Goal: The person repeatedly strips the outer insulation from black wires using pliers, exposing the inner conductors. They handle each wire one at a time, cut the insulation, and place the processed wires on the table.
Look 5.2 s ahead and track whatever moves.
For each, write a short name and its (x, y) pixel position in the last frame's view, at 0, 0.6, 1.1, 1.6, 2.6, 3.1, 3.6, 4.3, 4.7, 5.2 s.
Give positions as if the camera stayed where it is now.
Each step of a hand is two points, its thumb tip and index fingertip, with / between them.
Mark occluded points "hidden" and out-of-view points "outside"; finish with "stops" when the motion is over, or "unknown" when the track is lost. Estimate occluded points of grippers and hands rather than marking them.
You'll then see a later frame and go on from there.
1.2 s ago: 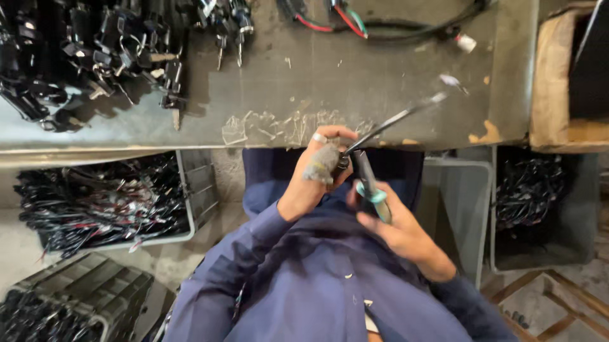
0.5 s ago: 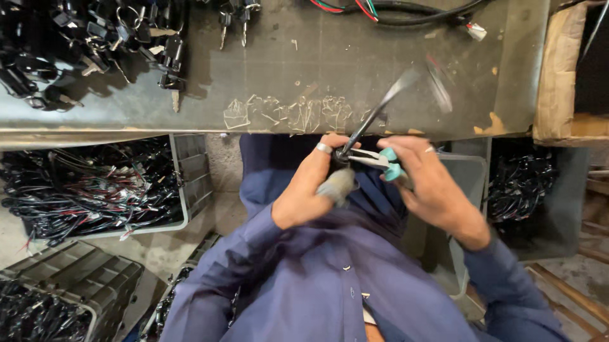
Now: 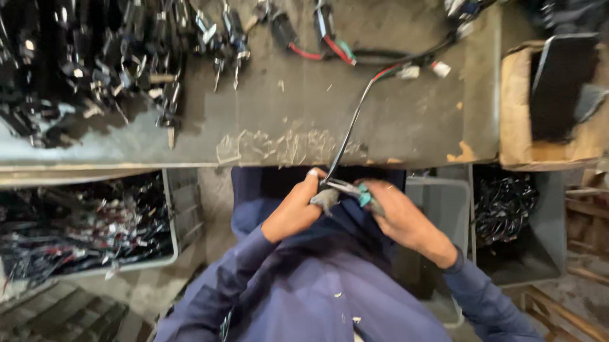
teal-handled needle-nose pliers: (362, 195) (359, 200) (354, 206) (383, 207) (387, 98) stops
black ignition switch with sleeved cable: (342, 152) (348, 153) (351, 164) (275, 156) outside stops
black ignition switch with sleeved cable: (375, 61) (375, 61) (375, 61) (375, 61) (440, 166) (435, 208) (394, 169) (383, 196) (383, 185) (390, 192)
left hand: (332, 194)/(329, 183) (320, 199)/(320, 169) (335, 205)/(336, 180) (254, 178)/(256, 153) (385, 212)/(385, 197) (379, 231)/(387, 222) (350, 210)/(359, 203) (336, 226)/(354, 195) (353, 215)/(357, 192) (351, 221)/(359, 198)
right hand: (373, 206)/(363, 186) (357, 210)/(363, 198) (353, 212)/(351, 196) (383, 204)/(381, 188) (572, 89)/(528, 83) (601, 153)/(543, 167) (385, 193)/(375, 185) (355, 210)/(365, 182) (359, 204)/(369, 178) (356, 211)/(369, 187)

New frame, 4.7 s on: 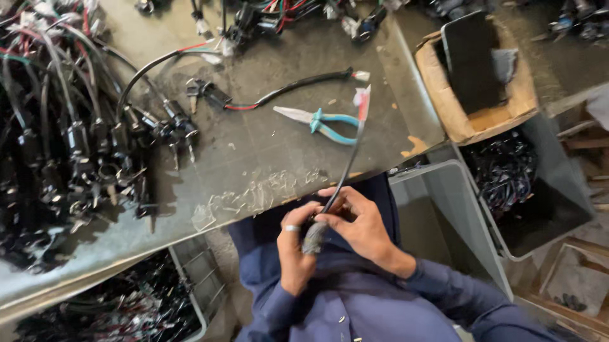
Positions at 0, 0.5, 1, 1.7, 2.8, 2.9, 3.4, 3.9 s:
black ignition switch with sleeved cable: (336, 193) (346, 196) (351, 196) (313, 176) (267, 150) (258, 149) (265, 141) (270, 149)
left hand: (323, 228)/(315, 207) (324, 233)/(319, 212) (318, 237)/(328, 206) (297, 202)/(304, 187) (257, 178)/(276, 151) (251, 170)/(272, 145) (261, 158)/(276, 139) (258, 166)/(278, 151)
right hand: (321, 216)/(322, 192) (324, 223)/(327, 199) (332, 220)/(333, 197) (330, 232)/(323, 201) (326, 194)/(322, 164) (317, 204)/(312, 178) (328, 161)/(331, 156) (328, 132)/(335, 115)

